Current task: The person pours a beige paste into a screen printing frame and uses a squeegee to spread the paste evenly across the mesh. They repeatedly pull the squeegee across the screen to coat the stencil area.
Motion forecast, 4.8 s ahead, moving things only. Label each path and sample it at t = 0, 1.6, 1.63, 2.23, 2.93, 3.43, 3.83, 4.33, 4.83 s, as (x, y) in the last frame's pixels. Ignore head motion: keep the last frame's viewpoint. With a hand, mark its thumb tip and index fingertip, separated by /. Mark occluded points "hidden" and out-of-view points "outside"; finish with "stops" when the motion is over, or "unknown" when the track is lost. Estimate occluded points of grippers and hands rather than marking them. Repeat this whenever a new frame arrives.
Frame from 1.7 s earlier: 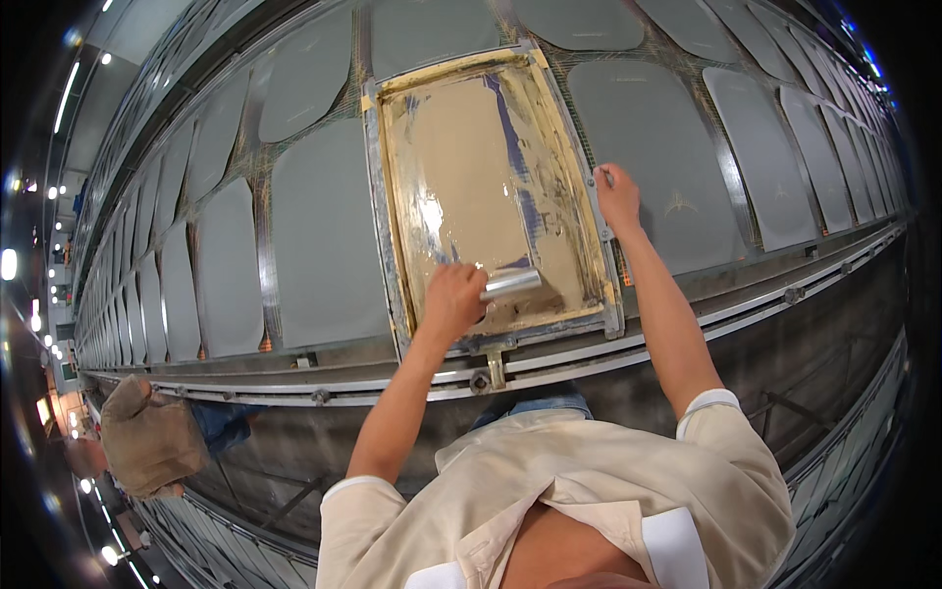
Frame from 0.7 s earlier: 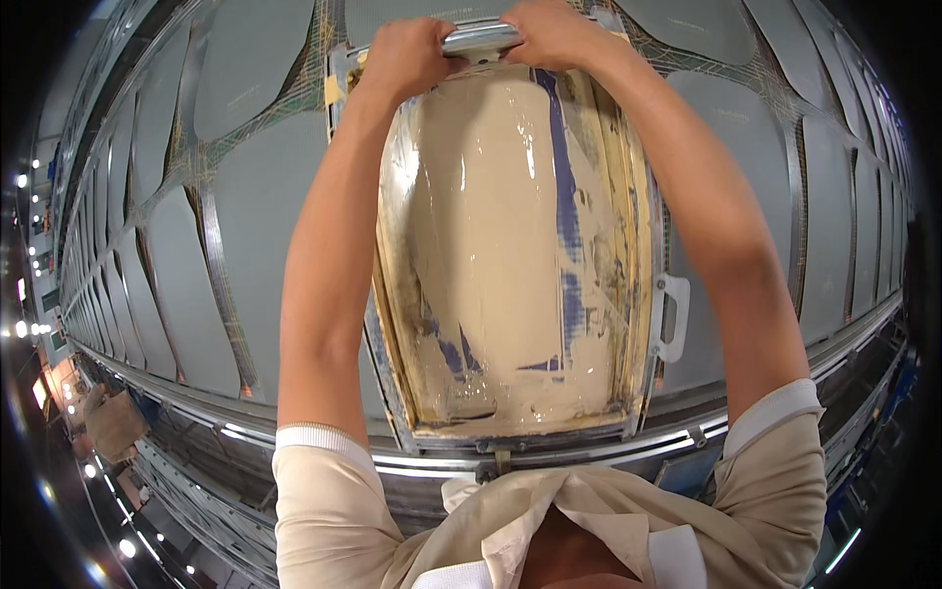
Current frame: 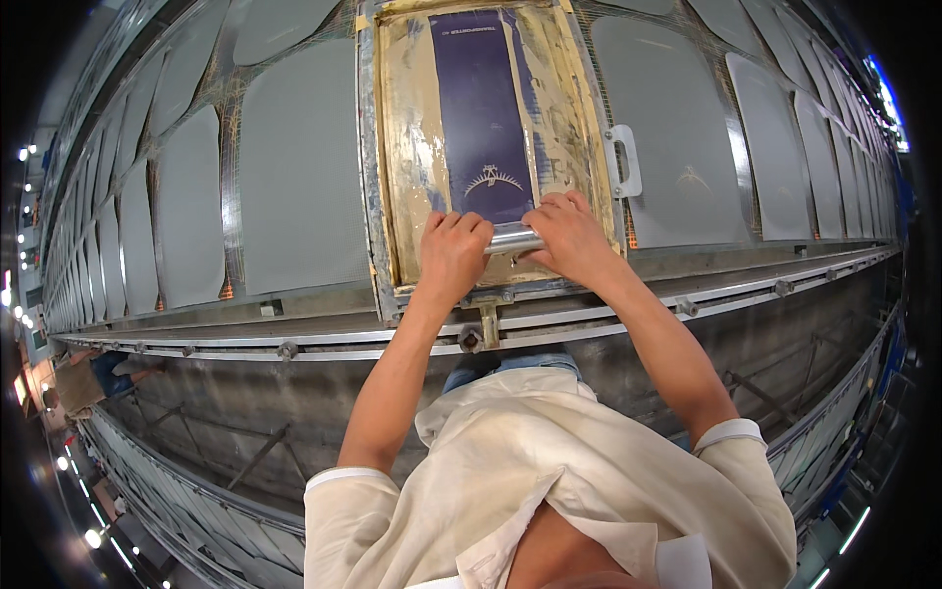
metal-handled squeegee: (503, 241) (479, 59) (478, 52) outside (503, 232) (497, 247) (499, 249) (505, 252) (335, 268)
screen printing frame with purple stencil: (490, 140) (490, 140) (490, 140) (490, 140) (490, 140) (490, 140) (483, 138) (488, 145) (355, 148)
left hand: (480, 250)/(485, 235) (451, 76)/(464, 56) (449, 64)/(461, 45) (452, 10)/outside (480, 237)/(484, 226) (475, 259)/(485, 242) (478, 265)/(486, 244) (481, 268)/(489, 246) (329, 282)/(329, 260)
right hand: (533, 247)/(526, 217) (580, 112)/(579, 103) (576, 105)/(575, 97) (475, 11)/outside (523, 237)/(525, 218) (628, 169)/(614, 158) (635, 163)/(636, 166) (621, 115)/(621, 134) (455, 127)/(462, 133)

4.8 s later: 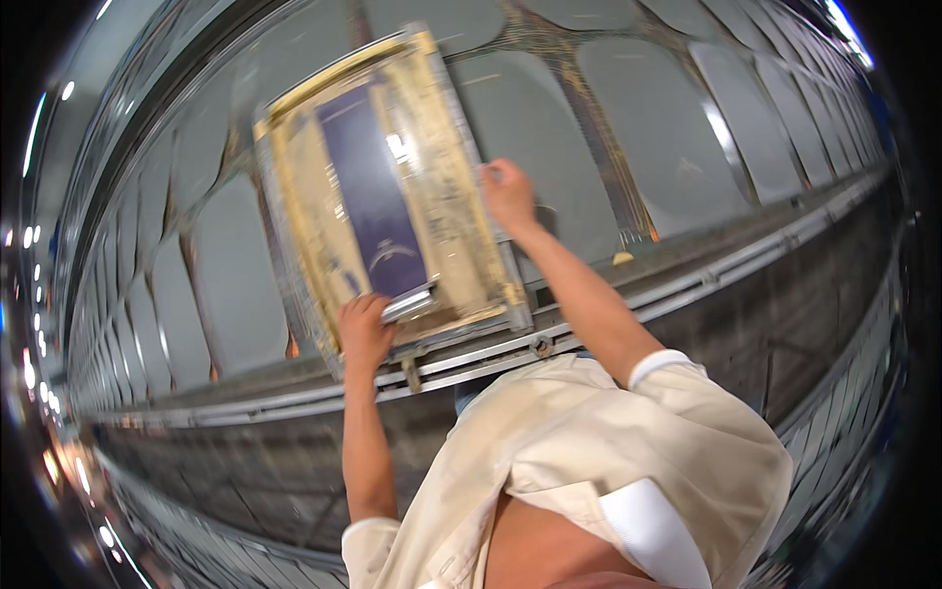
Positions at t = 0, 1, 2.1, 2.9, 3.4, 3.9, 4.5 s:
metal-handled squeegee: (397, 308) (409, 343) (340, 84) (404, 314) (346, 106) (352, 115) (401, 306)
left hand: (393, 321)/(391, 301) (391, 356)/(397, 334) (335, 103)/(331, 95) (391, 324)/(389, 314) (336, 122)/(333, 109) (343, 131)/(339, 120) (388, 321)/(388, 304)
right hand: (482, 167)/(487, 171) (481, 173)/(484, 173) (348, 94)/(354, 78) (428, 313)/(418, 302) (363, 108)/(362, 97) (366, 120)/(365, 108) (415, 294)/(418, 266)

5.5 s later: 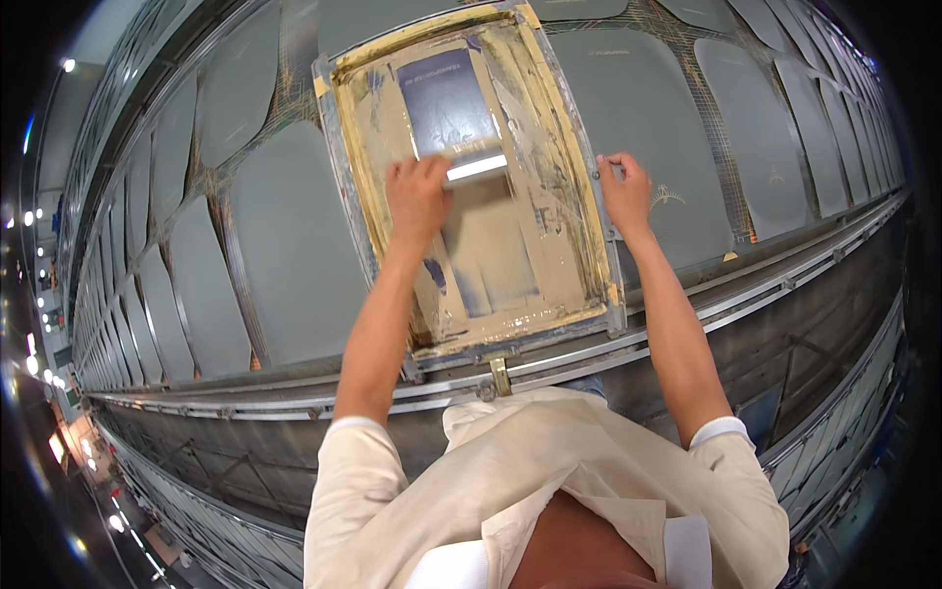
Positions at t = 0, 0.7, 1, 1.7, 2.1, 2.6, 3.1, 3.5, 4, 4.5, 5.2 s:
metal-handled squeegee: (462, 168) (458, 139) (503, 341) (309, 352) (346, 311) (278, 334) (303, 284) (274, 130) (289, 174) (331, 342) (284, 115)
screen printing frame with purple stencil: (471, 184) (469, 192) (478, 191) (330, 224) (335, 239) stops
left hand: (438, 185)/(449, 163) (440, 154)/(444, 137) (483, 355)/(492, 335) (298, 348)/(304, 341) (335, 302)/(347, 303) (285, 345)/(279, 349) (297, 285)/(292, 280) (270, 146)/(270, 133) (281, 191)/(279, 178) (323, 349)/(318, 341) (275, 134)/(274, 121)
right hand: (601, 157)/(607, 163) (600, 159)/(608, 165) (607, 141)/(612, 147) (395, 199)/(409, 195) (397, 204)/(412, 204) (404, 204)/(418, 202) (378, 204)/(393, 188) (281, 135)/(286, 116) (303, 177)/(305, 164) (357, 346)/(344, 334) (295, 121)/(301, 108)

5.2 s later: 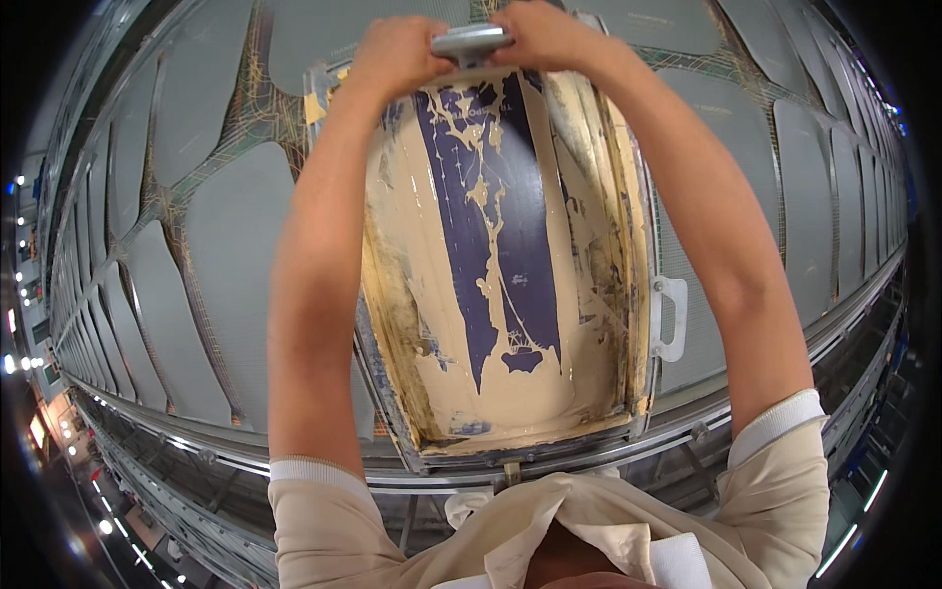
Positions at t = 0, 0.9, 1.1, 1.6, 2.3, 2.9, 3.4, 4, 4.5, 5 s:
metal-handled squeegee: (469, 43) (535, 399) (532, 402) (512, 424) (334, 445) (255, 201) (248, 123) (329, 419) (264, 220) (254, 141)
screen printing frame with purple stencil: (493, 250) (493, 250) (502, 245) (488, 234) (320, 279) (330, 281) stops
left hand: (446, 68)/(445, 46) (509, 409)/(520, 397) (510, 417)/(517, 400) (489, 436)/(494, 426) (319, 445)/(321, 442) (240, 217)/(238, 204) (238, 149)/(238, 130) (316, 420)/(316, 418) (253, 240)/(246, 232) (244, 167)/(242, 146)
right hand: (493, 60)/(498, 43) (560, 410)/(566, 369) (687, 253)/(694, 238) (682, 251)/(681, 255) (415, 276)/(436, 277) (317, 239)/(343, 210) (263, 138)/(274, 116) (356, 424)/(343, 417) (284, 233)/(289, 209) (267, 158)/(275, 135)

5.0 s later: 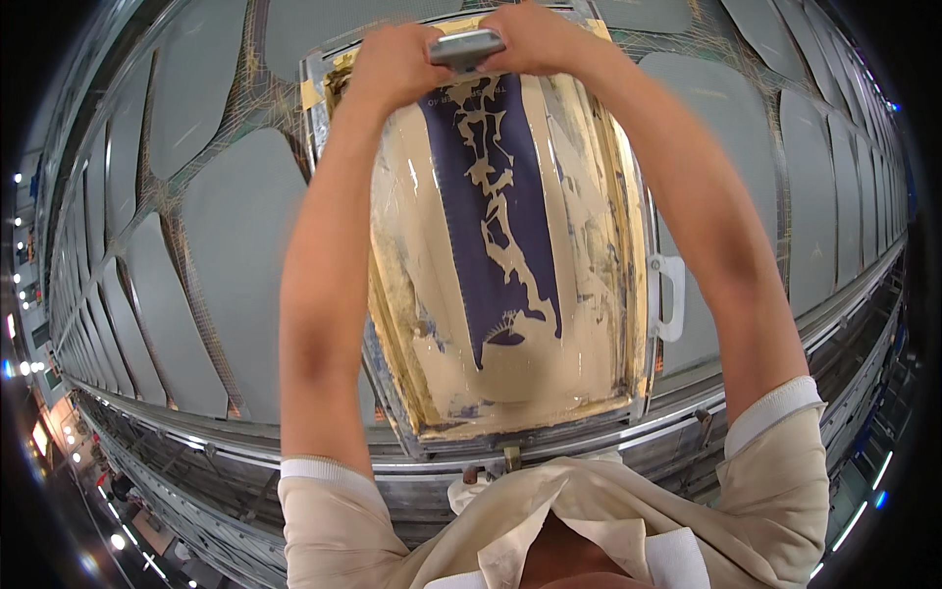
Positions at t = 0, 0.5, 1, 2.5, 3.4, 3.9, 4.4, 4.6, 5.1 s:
metal-handled squeegee: (465, 49) (530, 369) (534, 382) (250, 218) (287, 309) (283, 318) (242, 118) (246, 157) (318, 401)
screen printing frame with purple stencil: (490, 233) (490, 233) (497, 224) (323, 267) stops
left hand: (445, 73)/(443, 51) (499, 375)/(511, 368) (502, 394)/(513, 383) (239, 236)/(237, 221) (276, 320)/(274, 310) (271, 324)/(268, 319) (235, 143)/(234, 125) (239, 182)/(237, 162) (307, 402)/(304, 398)
right hand: (484, 70)/(489, 51) (544, 381)/(554, 357) (671, 215)/(668, 216) (307, 214)/(330, 177) (307, 316)/(302, 304) (308, 323)/(299, 310) (256, 132)/(262, 113) (262, 166)/(264, 147) (335, 388)/(344, 358)

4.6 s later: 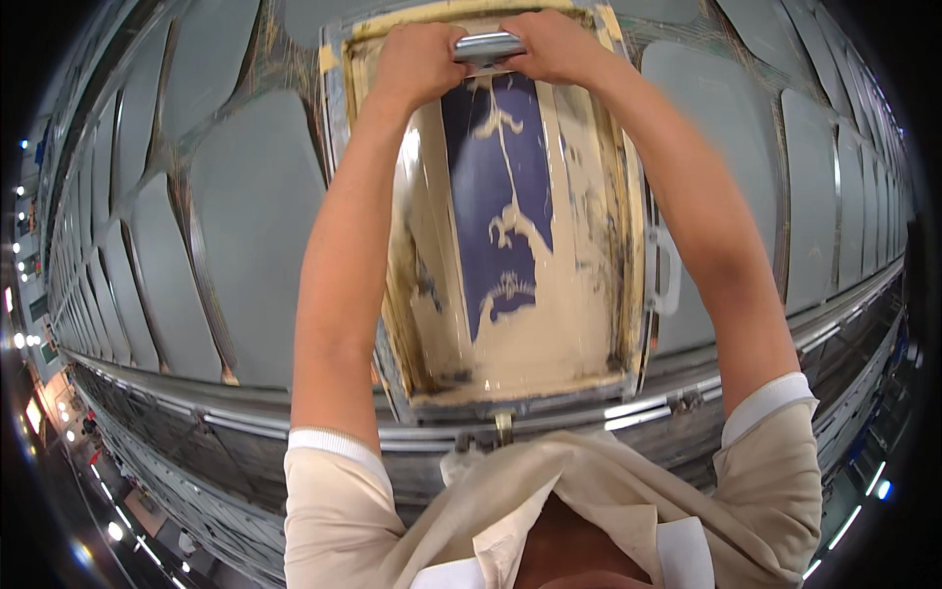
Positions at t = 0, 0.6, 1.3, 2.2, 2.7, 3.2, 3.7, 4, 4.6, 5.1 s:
metal-handled squeegee: (486, 49) (525, 346) (386, 364) (273, 254) (251, 92) (288, 256) (281, 275) (249, 93) (272, 201) (311, 364)
screen printing frame with purple stencil: (497, 199) (497, 199) (376, 207) (316, 228) (323, 235) stops
left hand: (468, 71)/(466, 50) (501, 351)/(509, 344) (370, 371)/(372, 361) (261, 267)/(258, 252) (243, 117)/(242, 97) (276, 268)/(273, 259) (269, 282)/(264, 276) (243, 115)/(238, 101) (265, 217)/(260, 207) (302, 372)/(298, 362)
right hand: (505, 64)/(511, 46) (576, 322)/(589, 287) (539, 196)/(548, 197) (398, 220)/(418, 211) (260, 108)/(270, 84) (308, 264)/(300, 247) (300, 284)/(297, 265) (261, 115)/(273, 89) (287, 214)/(288, 194) (357, 263)/(384, 237)

